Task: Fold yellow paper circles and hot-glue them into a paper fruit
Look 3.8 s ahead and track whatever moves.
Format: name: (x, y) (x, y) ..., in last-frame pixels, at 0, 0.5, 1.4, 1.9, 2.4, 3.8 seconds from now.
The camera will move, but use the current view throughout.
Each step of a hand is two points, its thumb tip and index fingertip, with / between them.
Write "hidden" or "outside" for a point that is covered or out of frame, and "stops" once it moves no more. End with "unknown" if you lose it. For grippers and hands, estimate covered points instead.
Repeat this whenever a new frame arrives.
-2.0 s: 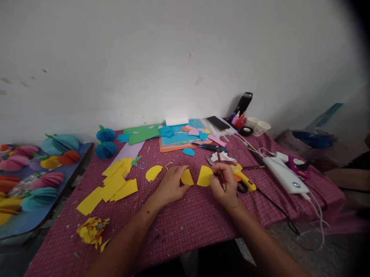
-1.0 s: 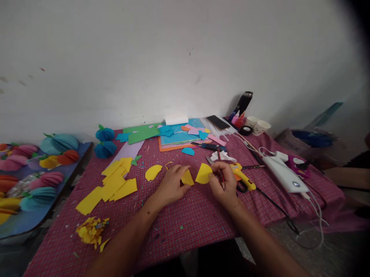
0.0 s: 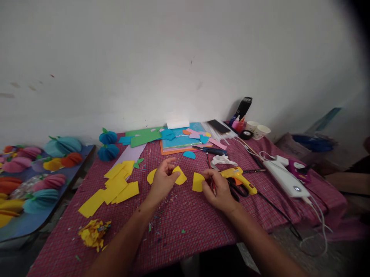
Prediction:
red pencil: (210, 169) (209, 170) (223, 167) (216, 166) (199, 161) (199, 161)
folded yellow paper semicircle: (180, 176) (178, 171) (190, 189) stops
folded yellow paper semicircle: (198, 182) (196, 179) (204, 173) (200, 176) (190, 183) (181, 177)
left hand: (180, 172)/(176, 160) (176, 168)/(173, 166) (190, 185)/(189, 176) (190, 182)/(192, 179) (189, 177)/(188, 175) (179, 175)/(180, 169)
right hand: (204, 183)/(203, 177) (202, 179)/(203, 175) (210, 174)/(214, 168) (205, 177)/(207, 168) (190, 185)/(187, 175) (247, 183)/(245, 179)

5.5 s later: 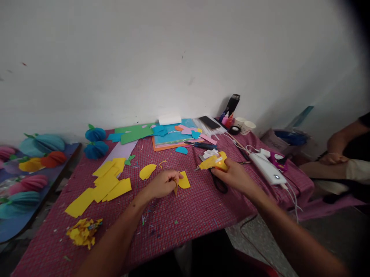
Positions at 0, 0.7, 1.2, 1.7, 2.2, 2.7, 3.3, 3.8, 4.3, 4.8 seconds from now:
yellow hot glue gun: (214, 162) (197, 159) (196, 160) (196, 159) (197, 159) (197, 159) (197, 160) (199, 161) (199, 163) (204, 167)
right hand: (213, 169)/(220, 169) (202, 164)/(206, 159) (201, 164)/(206, 160) (201, 164)/(206, 159) (201, 164)/(207, 159) (200, 164)/(206, 160) (201, 164)/(207, 161) (204, 166)/(208, 163) (205, 169)/(209, 166) (209, 174)/(213, 170)

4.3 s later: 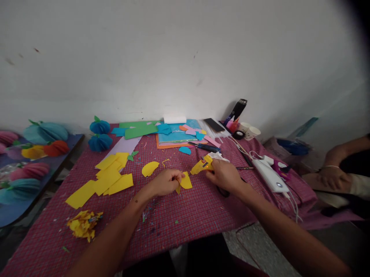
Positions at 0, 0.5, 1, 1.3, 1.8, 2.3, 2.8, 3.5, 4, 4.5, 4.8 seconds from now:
yellow hot glue gun: (203, 164) (208, 169) (207, 171) (208, 172) (209, 174) (209, 175) (208, 173) (207, 171) (209, 169) (231, 167) (232, 168)
folded yellow paper semicircle: (178, 189) (178, 188) (178, 189) (178, 189) (179, 189) (179, 189) (179, 189) (178, 189) (179, 188) (185, 177) (185, 178)
left hand: (176, 185)/(178, 186) (176, 184)/(177, 186) (175, 183)/(177, 186) (175, 184)/(178, 185) (176, 184)/(177, 185) (176, 184)/(177, 185) (176, 184)/(178, 186) (176, 184)/(177, 186) (176, 185)/(178, 186) (184, 176)/(182, 171) (183, 176)/(182, 172)
right hand: (208, 170)/(212, 168) (212, 176)/(216, 173) (212, 178)/(216, 175) (212, 180)/(216, 176) (214, 182)/(218, 179) (215, 183)/(218, 179) (213, 180)/(216, 176) (212, 178)/(215, 174) (213, 176)/(216, 173) (228, 173)/(231, 176) (229, 174)/(231, 174)

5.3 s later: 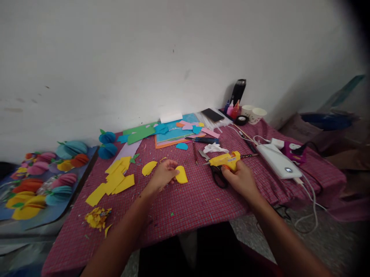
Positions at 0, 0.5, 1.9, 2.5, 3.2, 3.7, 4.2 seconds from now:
left hand: (178, 172)/(177, 166) (178, 173)/(178, 166) (178, 174)/(179, 170) (176, 174)/(178, 171) (180, 184)/(183, 184) stops

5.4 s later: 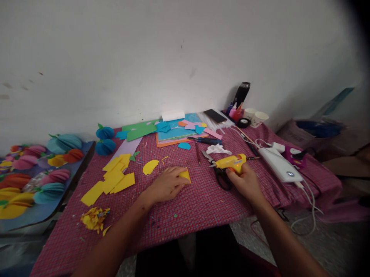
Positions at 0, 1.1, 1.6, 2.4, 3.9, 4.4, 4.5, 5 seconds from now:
left hand: (184, 185)/(190, 185) (186, 188)/(185, 185) (148, 171)/(148, 170) (147, 170)/(145, 176) unknown

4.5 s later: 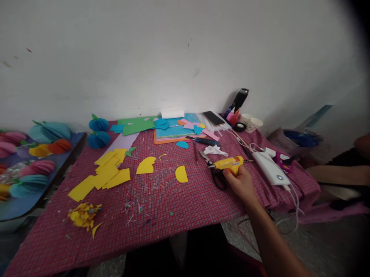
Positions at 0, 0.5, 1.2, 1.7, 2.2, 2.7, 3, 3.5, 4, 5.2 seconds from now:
yellow hot glue gun: (230, 164) (230, 163) (230, 164) (230, 164) (229, 164) (230, 163) (209, 153) (202, 154) (199, 154) (198, 154)
folded yellow paper semicircle: (145, 167) (145, 167) (147, 167) (146, 168) (162, 153) (163, 159) (168, 166) (169, 160) (177, 173) (179, 174)
right hand: (225, 169)/(227, 167) (225, 170)/(228, 169) (224, 170)/(228, 170) (224, 170)/(228, 171) (224, 170)/(227, 170) (225, 169)/(228, 169) (211, 159)/(217, 159) (204, 160)/(210, 156) stops

